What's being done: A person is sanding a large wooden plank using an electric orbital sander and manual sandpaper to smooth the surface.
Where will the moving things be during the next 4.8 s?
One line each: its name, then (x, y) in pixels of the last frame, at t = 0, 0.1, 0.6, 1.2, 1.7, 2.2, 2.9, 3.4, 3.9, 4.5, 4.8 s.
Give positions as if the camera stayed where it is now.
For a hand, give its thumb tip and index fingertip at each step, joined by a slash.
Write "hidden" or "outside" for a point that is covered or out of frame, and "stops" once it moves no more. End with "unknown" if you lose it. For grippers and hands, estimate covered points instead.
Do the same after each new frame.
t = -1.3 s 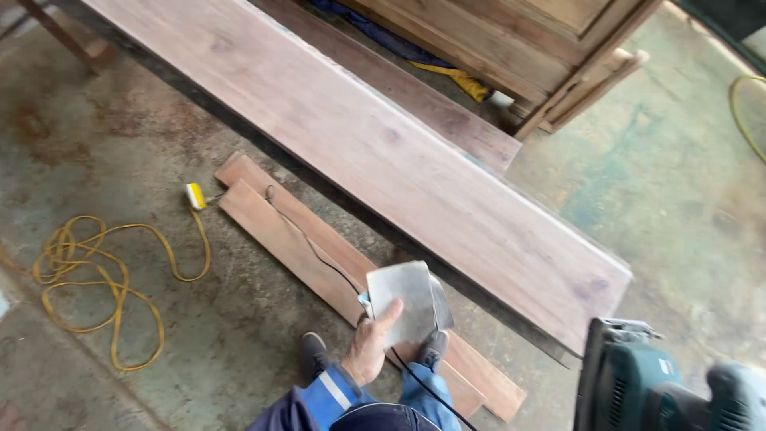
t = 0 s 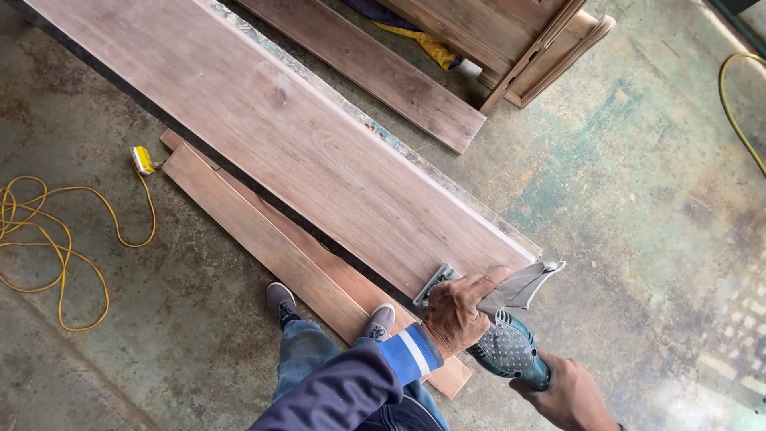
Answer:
teal electric orbital sander: (493, 339) (489, 332) (413, 304) (319, 277) (444, 362) (499, 343) (470, 329) (528, 320) (425, 256) (407, 243) (488, 311)
gray sandpaper sheets: (519, 285) (513, 277) (435, 241) (339, 211) (475, 317) (529, 299) (483, 289) (564, 286) (441, 204) (417, 189) (509, 263)
left hand: (478, 304)/(506, 266) (478, 299)/(502, 260) (397, 258)/(420, 227) (320, 223)/(325, 200) (437, 320)/(457, 294) (492, 306)/(507, 279) (454, 288)/(469, 270) (535, 283)/(540, 265) (404, 215)/(419, 197) (394, 198)/(399, 187) (477, 274)/(487, 252)
right hand: (513, 383)/(522, 359) (510, 379)/(520, 358) (431, 350)/(446, 337) (339, 329)/(353, 308) (457, 413)/(472, 396) (516, 388)/(528, 375) (496, 367)/(499, 345) (537, 361)/(552, 348) (453, 298)/(462, 279) (432, 291)/(444, 273) (507, 360)/(519, 345)

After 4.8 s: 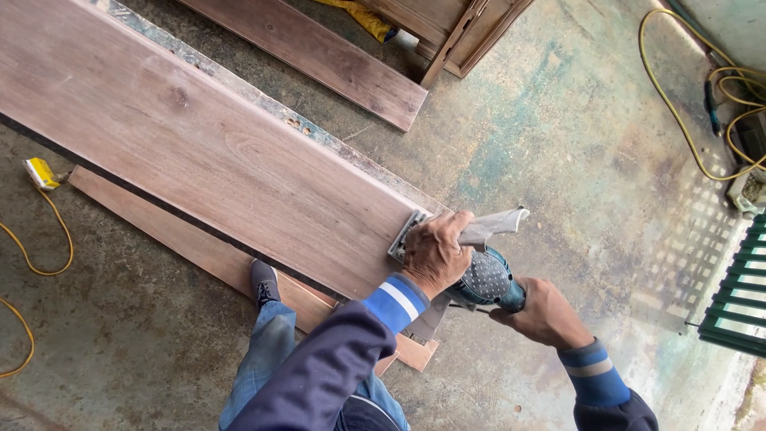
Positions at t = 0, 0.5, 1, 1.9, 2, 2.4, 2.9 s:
teal electric orbital sander: (474, 274) (481, 285) (499, 317) (444, 312) (426, 309) (332, 268) (233, 219)
gray sandpaper sheets: (490, 226) (491, 236) (515, 273) (460, 258) (441, 252) (354, 207) (249, 146)
left hand: (461, 241)/(468, 218) (463, 253)/(468, 236) (486, 284)/(492, 262) (432, 269)/(438, 251) (414, 262)/(420, 244) (331, 222)/(335, 205) (228, 140)/(229, 140)
right hand: (496, 316)/(504, 301) (506, 323)/(511, 306) (516, 357)/(523, 341) (460, 355)/(470, 338) (441, 350)/(453, 335) (342, 325)/(359, 311) (257, 272)/(276, 265)

